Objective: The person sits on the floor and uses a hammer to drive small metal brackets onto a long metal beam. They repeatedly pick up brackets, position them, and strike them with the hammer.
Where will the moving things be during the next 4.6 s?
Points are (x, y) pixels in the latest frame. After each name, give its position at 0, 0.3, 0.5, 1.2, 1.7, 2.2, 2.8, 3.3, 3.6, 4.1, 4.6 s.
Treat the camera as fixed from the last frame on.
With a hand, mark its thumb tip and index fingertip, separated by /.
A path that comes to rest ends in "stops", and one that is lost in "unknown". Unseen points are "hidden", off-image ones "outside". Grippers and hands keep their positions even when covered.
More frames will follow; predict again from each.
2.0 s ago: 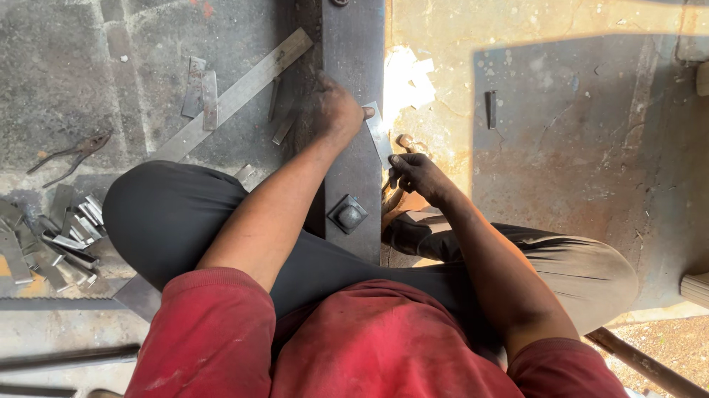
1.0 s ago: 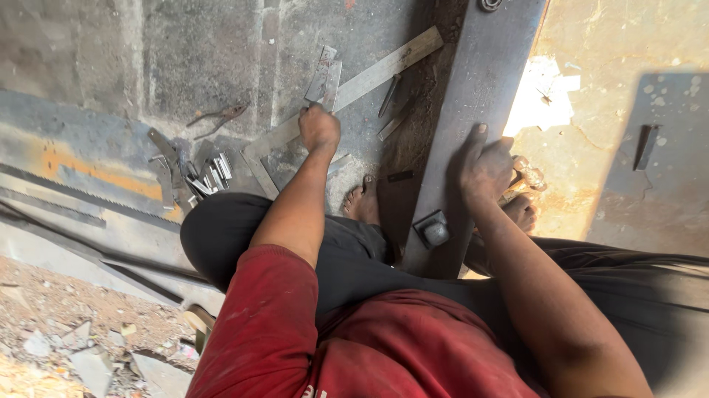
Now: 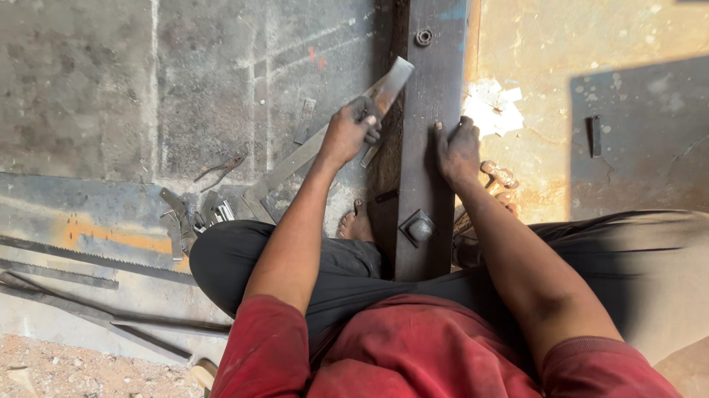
small flat metal strip: (390, 88) (408, 118) (413, 134) (421, 127) (407, 134) stops
ball-peen hammer with wooden handle: (485, 195) (485, 195) (485, 195) (472, 196) (476, 191) (477, 215) (623, 166) (531, 117) (484, 166) (644, 202) (513, 155)
square steel flatter block with domed top: (418, 228) (418, 228) (418, 228) (418, 228) (415, 218) (406, 118) (406, 106) (402, 111) (398, 123) (402, 139) (398, 148)
left hand: (374, 118)/(377, 118) (399, 136)/(399, 137) (412, 145)/(400, 143) (421, 150)/(399, 144) (399, 227)/(419, 209) (414, 136)/(404, 102) (418, 127)/(405, 97) (414, 127)/(397, 105) (410, 142)/(394, 112) (412, 155)/(400, 115) (411, 163)/(403, 132)
right hand: (442, 117)/(465, 119) (429, 107)/(431, 105) (416, 121)/(418, 108) (456, 208)/(459, 196) (452, 193)/(459, 195) (467, 207)/(466, 211) (520, 148)/(545, 149) (485, 149)/(496, 147) (465, 160)/(478, 150) (530, 169)/(536, 187) (472, 170)/(475, 187)

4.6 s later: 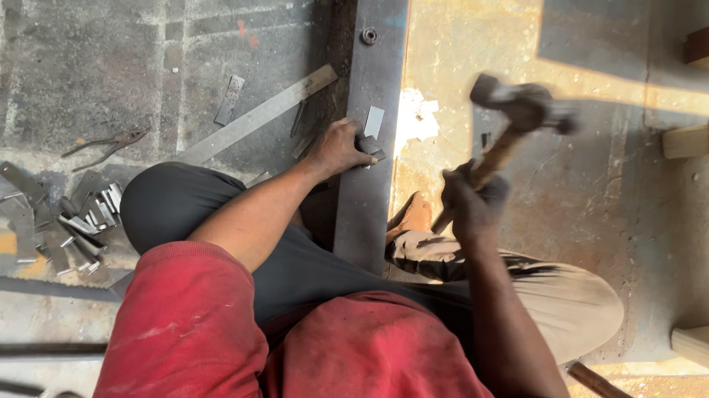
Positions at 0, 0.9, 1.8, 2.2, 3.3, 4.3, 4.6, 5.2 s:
small flat metal strip: (372, 132) (372, 132) (375, 144) (368, 153) (380, 144) hidden hidden hidden
small flat metal strip: (229, 99) (229, 99) (229, 99) (229, 99) (229, 99) (229, 99) (256, 108) (293, 85)
ball-peen hammer with wooden handle: (493, 158) (423, 201) (419, 208) stops
square steel flatter block with domed top: (369, 148) (371, 205) (382, 230) stops
left hand: (374, 165)/(366, 135) (364, 224)/(374, 193) (374, 132)/(345, 83) (351, 149)/(336, 137) (354, 129)/(336, 97) (257, 152)/(256, 149) (253, 133)/(250, 130) (287, 111)/(289, 110)
right hand: (447, 172)/(450, 187) (417, 213)/(418, 214) (376, 172)/(394, 171) (385, 174)/(391, 172) (393, 158)/(393, 166) (396, 150)/(408, 170) (402, 150)/(414, 170) (404, 145)/(414, 163)

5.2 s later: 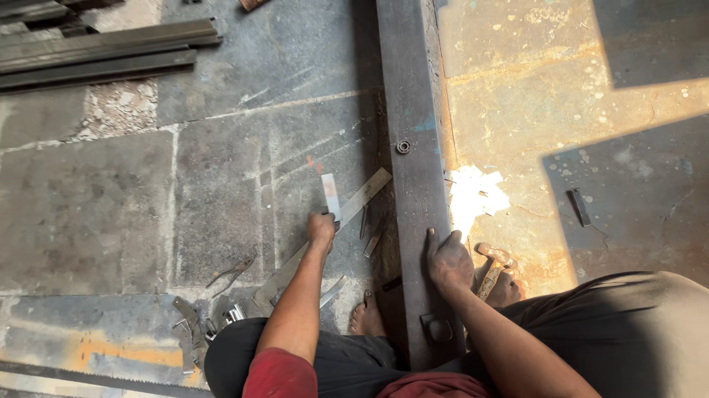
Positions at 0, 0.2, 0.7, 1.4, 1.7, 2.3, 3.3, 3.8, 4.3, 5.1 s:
small flat metal strip: (331, 197) (348, 198) (368, 283) (346, 271) (335, 275) (371, 250) (346, 262) stops
ball-peen hammer with wooden handle: (489, 280) (489, 280) (489, 280) (489, 280) (489, 280) (489, 280) (475, 291) (472, 254) (435, 243) (456, 249)
square steel flatter block with domed top: (438, 328) (438, 328) (438, 328) (438, 328) (438, 328) (419, 324) (400, 221) (394, 218) (392, 217) (395, 233)
left hand: (332, 218)/(334, 217) (345, 208)/(349, 204) (370, 258)/(372, 248) (376, 242)/(374, 240) (378, 246)/(368, 225) (417, 344)/(417, 308) (407, 233)/(392, 207) (406, 230)/(387, 206) (404, 229)/(383, 200) (406, 249)/(387, 219)
right hand: (431, 232)/(450, 246) (429, 230)/(451, 237) (405, 218)/(401, 221) (420, 221)/(422, 234) (416, 232)/(411, 244) (414, 256)/(428, 264) (461, 294)/(469, 296) (467, 257)/(488, 223) (454, 265)/(456, 252) (452, 261)/(457, 260)

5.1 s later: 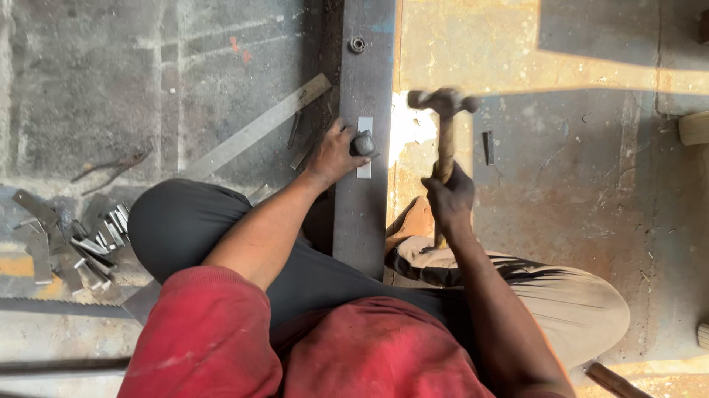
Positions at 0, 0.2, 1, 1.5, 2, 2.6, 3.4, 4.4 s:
small flat metal strip: (364, 148) (364, 148) (364, 148) (364, 148) (364, 148) (420, 136) (422, 141) (359, 149)
ball-peen hammer with wooden handle: (444, 164) (605, 139) (579, 183) (464, 170) (427, 218) (418, 220) stops
square steel flatter block with domed top: (362, 145) (368, 146) (369, 164) (375, 171) (374, 260) stops
slim steel punch: (294, 129) (294, 129) (294, 129) (294, 129) (294, 129) (294, 129) (294, 129) (250, 98)
left hand: (372, 163)/(356, 128) (374, 165)/(360, 134) (375, 183)/(365, 146) (379, 190)/(371, 162) (346, 164)/(346, 164) (353, 148)/(342, 133) (399, 143)/(366, 102) (279, 83)/(267, 83)
right hand: (425, 178)/(432, 177) (544, 148)/(544, 149) (512, 161)/(524, 183) (451, 167)/(454, 172) (424, 164)/(448, 159) (406, 150)/(407, 155) (398, 142)/(417, 158) (383, 163)/(401, 155)

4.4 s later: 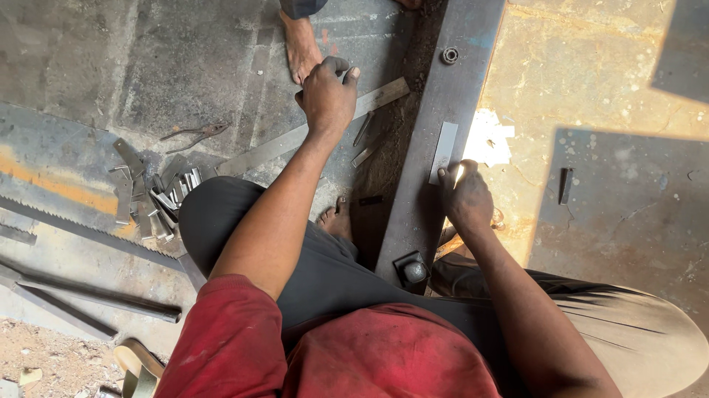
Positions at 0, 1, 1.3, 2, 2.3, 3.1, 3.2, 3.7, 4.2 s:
small flat metal strip: (443, 153) (428, 151) (432, 141) (440, 127) (532, 115) (585, 208) (597, 214) (526, 163) (501, 154)
small round steel ring die: (450, 55) (450, 55) (450, 55) (450, 55) (450, 55) (450, 55) (450, 55) (450, 55) (441, 102)
slim steel punch: (329, 82) (339, 120) (363, 66) outside outside (388, 32) (397, 29) (412, 69) (424, 102)
left hand: (356, 72)/(344, 70) (346, 128)/(343, 126) (384, 72)/(381, 71) outside outside (410, 47)/(402, 34) (413, 45)/(414, 27) (415, 50)/(419, 46) (426, 108)/(438, 102)
right hand: (441, 171)/(462, 166) (416, 159)/(457, 150) (423, 148)/(461, 140) (441, 147)/(442, 139) (532, 140)/(518, 137) (600, 218)/(574, 209) (608, 220)/(577, 212) (535, 186)/(534, 171) (505, 176)/(513, 157)

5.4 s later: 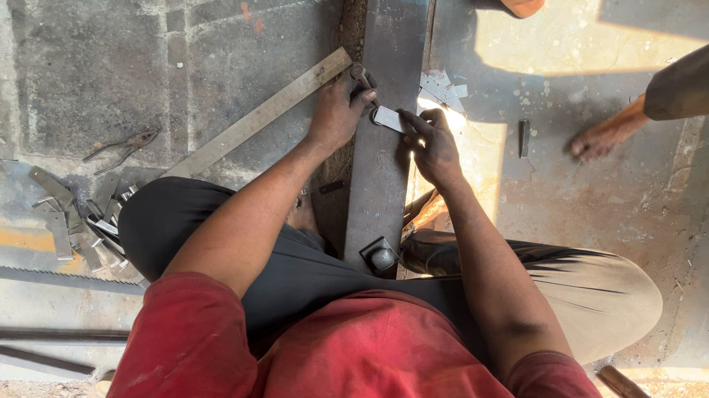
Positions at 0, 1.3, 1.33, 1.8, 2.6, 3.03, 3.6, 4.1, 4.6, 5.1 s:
small flat metal strip: (394, 121) (406, 126) (406, 126) (405, 123) (404, 129) (408, 119) (409, 124) (409, 119) (390, 76) (403, 74)
ball-peen hammer with wooden handle: (427, 210) (427, 210) (427, 210) (444, 215) (420, 187) (679, 326) (526, 230) (465, 177) (478, 173) (464, 142)
slim steel punch: (363, 84) (377, 96) (377, 96) (381, 94) (385, 105) (387, 97) (389, 105) (386, 96) (371, 85) (365, 62)
left hand: (375, 93)/(373, 89) (385, 106)/(383, 100) (385, 106)/(383, 99) (385, 107)/(385, 86) (376, 105)/(392, 88) (386, 105)/(393, 83) (385, 108)/(395, 84) (387, 107)/(391, 94) (384, 95)/(374, 82) (373, 62)/(369, 62)
right hand: (408, 138)/(403, 111) (464, 131)/(472, 131) (457, 144)/(467, 143) (440, 200)/(447, 188) (438, 176)/(455, 139) (588, 246)/(603, 214) (506, 197)/(506, 163) (455, 175)/(456, 157) (461, 174)/(456, 162) (442, 151)/(436, 153)

